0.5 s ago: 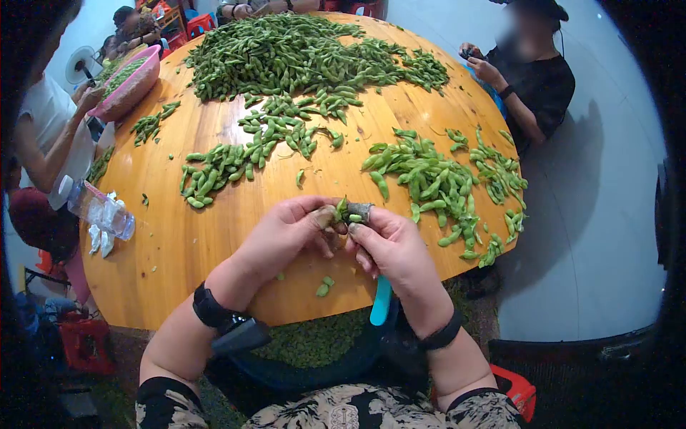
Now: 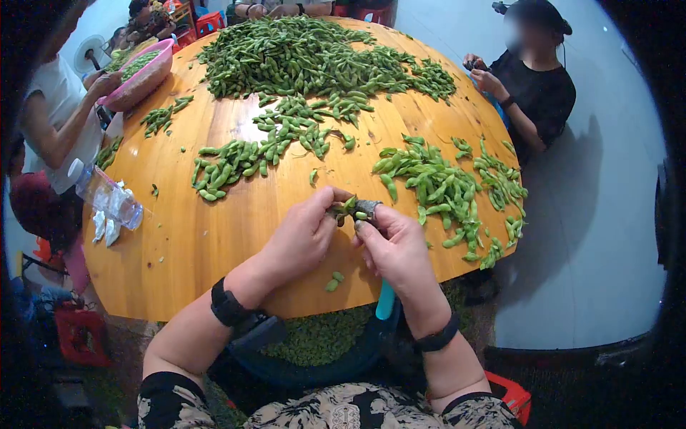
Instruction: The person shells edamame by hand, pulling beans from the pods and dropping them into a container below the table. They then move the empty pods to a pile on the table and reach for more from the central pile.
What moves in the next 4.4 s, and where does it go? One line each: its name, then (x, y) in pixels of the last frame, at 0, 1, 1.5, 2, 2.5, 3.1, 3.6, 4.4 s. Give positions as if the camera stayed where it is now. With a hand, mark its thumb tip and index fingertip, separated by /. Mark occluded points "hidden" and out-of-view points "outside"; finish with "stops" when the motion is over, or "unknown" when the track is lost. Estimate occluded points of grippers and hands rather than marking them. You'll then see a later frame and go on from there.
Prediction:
small knife with turquoise handle: (386, 287) (431, 290) (437, 292) (433, 295) (364, 281) (363, 275) stops
green edamame pod: (348, 207) (375, 227) (375, 227) (375, 227) (375, 227) (375, 227) (375, 227) hidden
green edamame pod: hidden hidden hidden (305, 174) (310, 189) (320, 202) (330, 201) (329, 205)
left hand: (332, 213)/(344, 203) (296, 267)/(299, 260) (280, 173)/(273, 166) (288, 172)/(287, 170) (313, 192)/(319, 178) (314, 211)/(324, 182) (321, 215)/(335, 186) (317, 212)/(340, 187)
right hand: (357, 227)/(349, 221) (419, 231)/(412, 232) (427, 236)/(416, 232) (409, 234)/(397, 219) (332, 211)/(325, 217) (334, 209)/(324, 213) (342, 209)/(331, 212) (345, 206)/(334, 207)

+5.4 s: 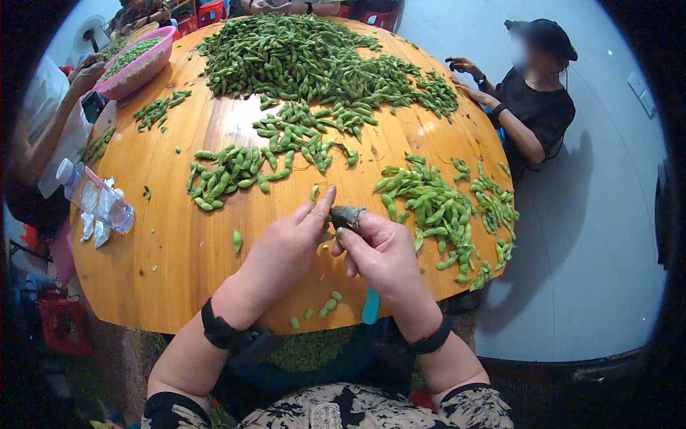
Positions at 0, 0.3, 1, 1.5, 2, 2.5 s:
small knife with turquoise handle: (373, 295) (365, 297) (375, 292) (376, 301) (380, 303) (374, 311)
green edamame pod: (325, 227) (322, 226) (331, 217) (327, 214) (329, 224) (339, 238)
left hand: (315, 233)/(331, 188) (312, 238)/(326, 191) (322, 227)/(336, 205) (321, 218)/(324, 213) (323, 218)/(332, 216) (338, 230)/(341, 227)
right hand: (341, 230)/(331, 225) (333, 236)/(323, 230) (346, 231)/(335, 233) (348, 238)/(340, 234) (352, 244)/(341, 244) (340, 249)/(334, 246)

